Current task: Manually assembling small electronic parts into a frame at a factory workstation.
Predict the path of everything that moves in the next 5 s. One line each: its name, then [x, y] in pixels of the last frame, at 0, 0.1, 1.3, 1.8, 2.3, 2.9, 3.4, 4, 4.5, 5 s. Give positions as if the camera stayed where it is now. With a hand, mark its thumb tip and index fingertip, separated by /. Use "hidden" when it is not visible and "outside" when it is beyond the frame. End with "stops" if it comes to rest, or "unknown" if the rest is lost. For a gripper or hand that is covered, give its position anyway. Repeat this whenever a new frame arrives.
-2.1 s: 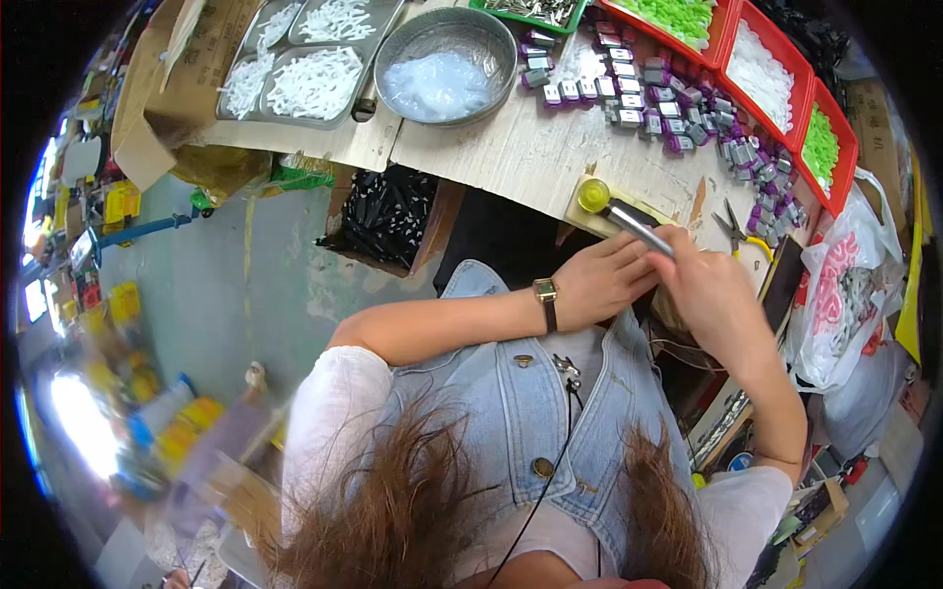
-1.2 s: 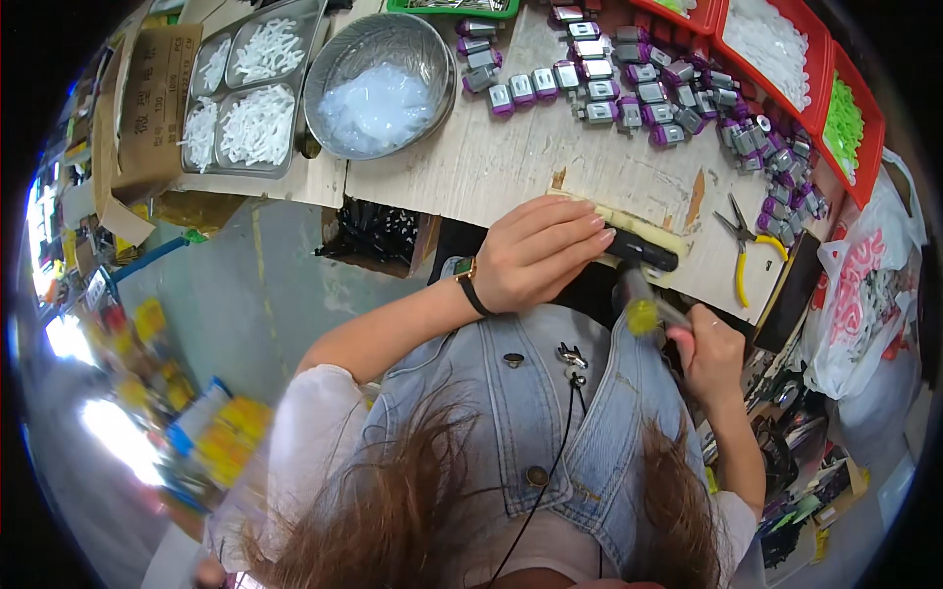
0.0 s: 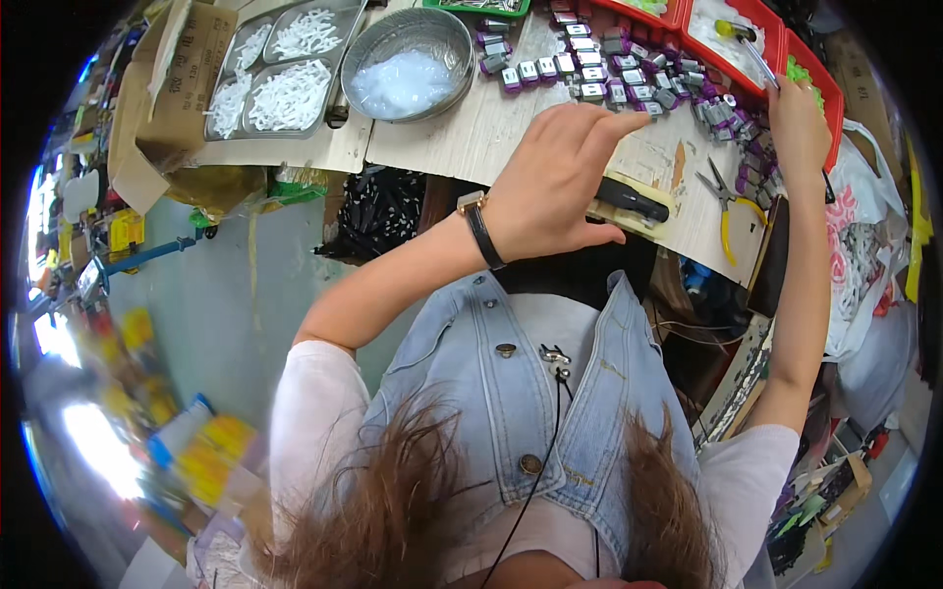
yellow-handled pliers: [728, 199] [728, 199] [588, 138] [572, 163] [557, 193] [670, 157] [731, 208] [744, 216] stops
black plastic motor assembly: [617, 194] [617, 194] [512, 133] [511, 169] [494, 258] [332, 246] hidden hidden hidden hidden
small motor with purple cap: hidden hidden hidden hidden hidden hidden hidden hidden [594, 99] [682, 162]
left hand: [623, 222]/[649, 138] [631, 241]/[667, 166] [509, 141]/[538, 141] [532, 168]/[532, 141] [527, 202]/[550, 219] [329, 242]/[320, 258] [303, 9]/[293, 8] outside [594, 183]/[583, 171] [478, 10]/[475, 4]
right hand: [777, 83]/[788, 83] [765, 87]/[777, 80] [607, 158]/[610, 148] [599, 171]/[602, 157] [587, 185]/[586, 169] [671, 150]/[687, 152] [730, 211]/[744, 202] [659, 118]/[653, 90] [604, 109]/[598, 90] [681, 166]/[692, 150]

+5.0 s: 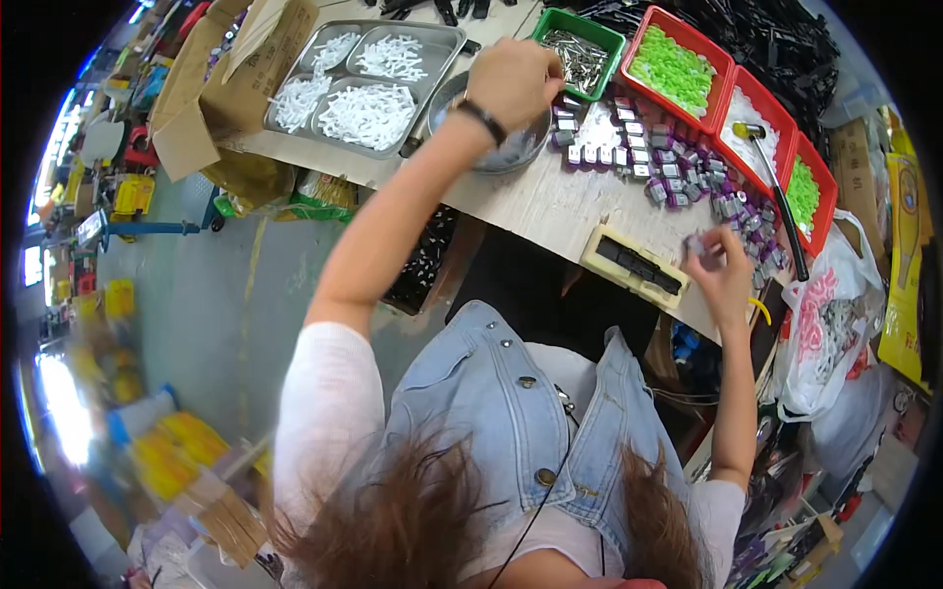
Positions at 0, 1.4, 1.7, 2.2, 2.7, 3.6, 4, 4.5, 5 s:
small motor with purple cap: [695, 246] [611, 247] stops
green plastic gear: hidden hidden hidden [683, 235] [685, 236] [631, 261] [627, 262] [629, 265] hidden
small metal pin: hidden hidden [593, 67] [676, 234] [672, 237] hidden hidden hidden hidden
left hand: [560, 84]/[558, 77] [569, 40]/[567, 39] [590, 67]/[592, 69] [658, 229]/[659, 223] [659, 244]/[657, 230] [594, 86]/[589, 84] [574, 41]/[570, 38] [603, 286]/[611, 273] [612, 293]/[622, 285]
right hand: [694, 250]/[705, 237] [683, 81]/[681, 70] [698, 79]/[691, 65] [680, 244]/[689, 220] [680, 247]/[691, 228] [642, 267]/[645, 257] [638, 266]/[644, 257] [639, 269]/[643, 260] [691, 241]/[690, 229]

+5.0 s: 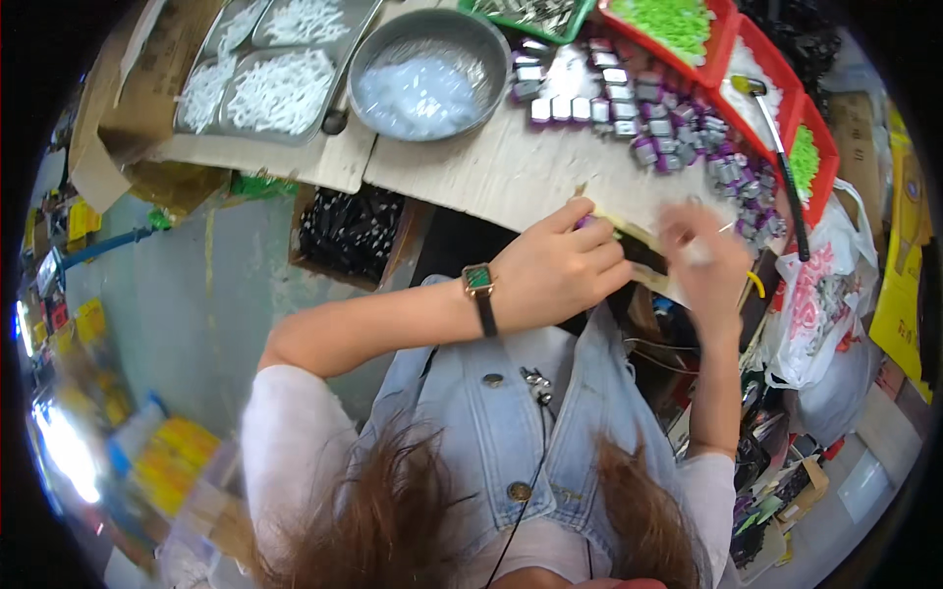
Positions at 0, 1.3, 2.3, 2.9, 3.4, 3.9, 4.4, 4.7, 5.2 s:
white plastic gear: hidden hidden hidden hidden hidden hidden [682, 278] [648, 279] [635, 276]
left hand: [594, 278]/[606, 269] [617, 274]/[619, 261] [604, 273]/[613, 260] [596, 266]/[611, 257] [589, 265]/[603, 261] [591, 279]/[621, 260] [665, 299]/[668, 292] [635, 303]/[639, 291] [620, 299]/[626, 289]
right hand: [687, 215]/[688, 202] [641, 260]/[643, 247] [639, 263]/[642, 255] [626, 255]/[628, 234] [729, 211]/[728, 194] [802, 192]/[806, 191] [681, 292]/[694, 277] [650, 293]/[663, 278] [637, 289]/[647, 279]

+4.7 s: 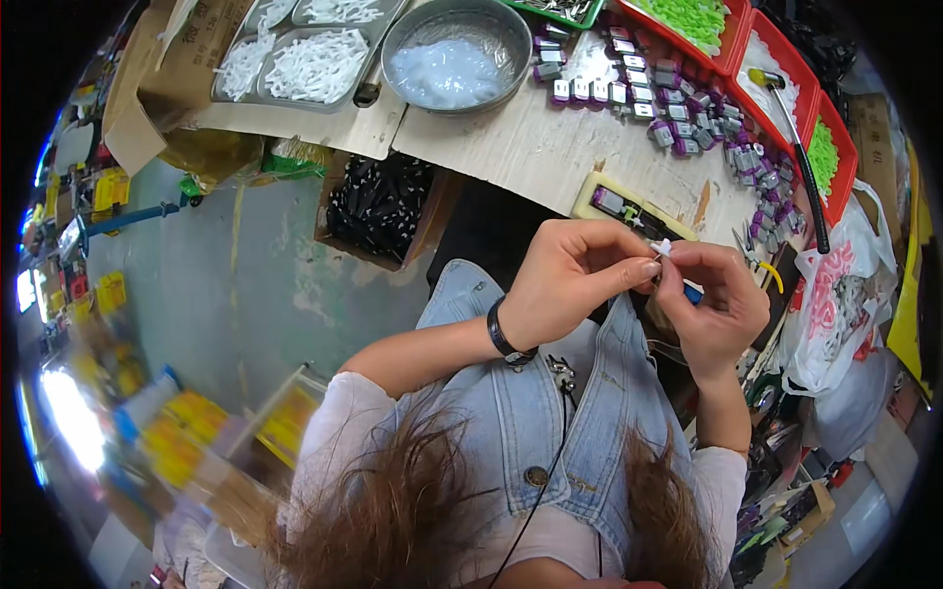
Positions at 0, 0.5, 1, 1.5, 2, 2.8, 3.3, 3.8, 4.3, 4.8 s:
white plastic gear: [662, 249] [649, 244] [646, 264] [647, 219] hidden hidden hidden hidden hidden hidden
white plastic rod: hidden hidden hidden hidden hidden hidden hidden [555, 136] [640, 221] [663, 234]
gray plastic sleeve: hidden hidden hidden hidden hidden hidden hidden [610, 153] [666, 238] [679, 247]
left hand: [648, 271]/[653, 261] [633, 266]/[639, 258] [638, 273]/[656, 241] [609, 262]/[641, 220] [564, 183]/[583, 125] outside [481, 91]/[485, 83] [512, 136]/[516, 114] [629, 232]/[646, 205] [635, 234]/[654, 219]
right hand: [664, 265]/[676, 249] [651, 260]/[660, 247] [652, 277]/[661, 264] [655, 233]/[659, 225] [651, 236]/[656, 225] [847, 286]/[851, 277] [863, 270]/[869, 259] [633, 164]/[622, 141] [686, 248]/[681, 229] [680, 249]/[681, 240]

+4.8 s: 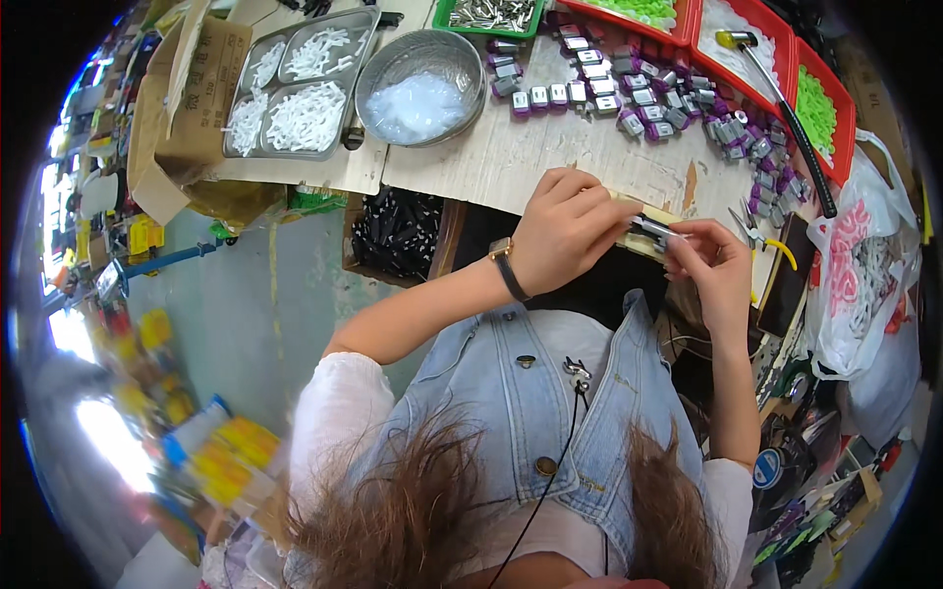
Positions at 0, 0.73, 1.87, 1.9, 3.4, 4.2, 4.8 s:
small mallet with yellow head: [784, 106] [784, 106] [818, 171] [819, 195] [792, 88] [778, 95] [778, 95]
yellow-handled pliers: [757, 240] [757, 240] [757, 240] [757, 240] [757, 240] [734, 189] [469, 229]
black plastic frame: [642, 227] [642, 227] [642, 227] [642, 227] [642, 227] [540, 206] [466, 237]
black plastic cover: hidden hidden [640, 223] [640, 223] [640, 223] [546, 203] [475, 229]
left hand: [620, 231]/[634, 213] [637, 255]/[642, 222] [596, 230]/[623, 194] [596, 233]/[625, 196] [667, 266]/[693, 240] [517, 209]/[548, 195] [467, 229]/[488, 228]
right hand: [674, 239]/[674, 230] outside [808, 195]/[808, 181] [805, 222]/[799, 209] [787, 87]/[797, 83] [722, 201]/[725, 176] [531, 217]/[529, 204]

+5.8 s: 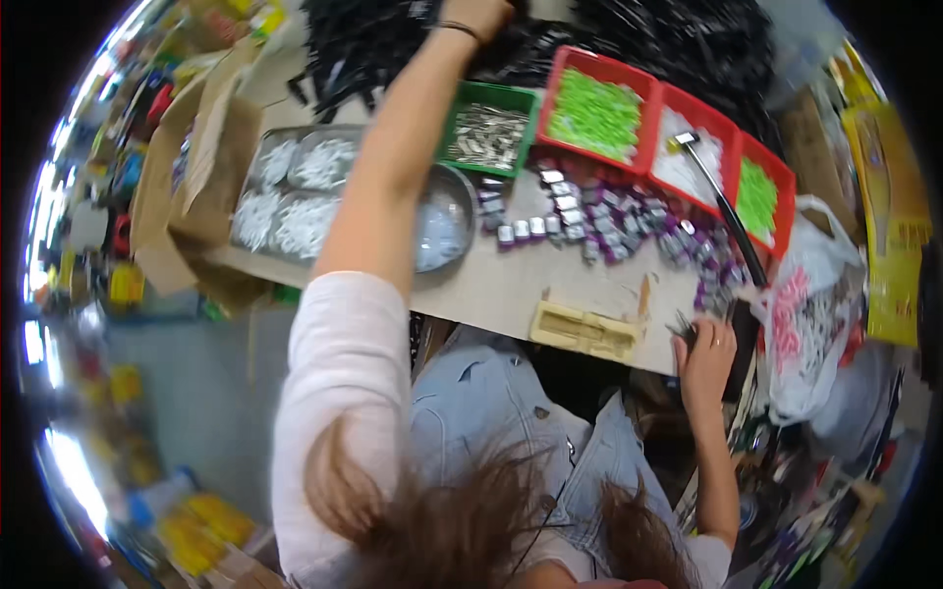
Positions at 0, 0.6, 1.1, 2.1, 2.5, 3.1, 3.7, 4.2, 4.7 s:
black plastic frame: hidden [618, 346] [601, 339] [586, 334] stops
small motor with purple cap: hidden [683, 271] [658, 322] [553, 323] stops
green plastic gear: hidden hidden hidden hidden hidden hidden hidden [598, 313] [613, 343]
left hand: [501, 15]/[503, 15] [593, 330]/[619, 323] [616, 330]/[631, 320] [503, 104]/[499, 98] [514, 105]/[515, 99] [509, 336]/[511, 322] [518, 357]/[519, 346] [574, 341]/[574, 334] [601, 362]/[601, 355]
right hand: [683, 341]/[697, 324] [686, 279]/[686, 261] [663, 326]/[671, 316] [597, 226]/[601, 199] [596, 117]/[598, 108] [608, 120]/[607, 110] [618, 117]/[616, 108] [600, 321]/[598, 302] [618, 351]/[619, 337]

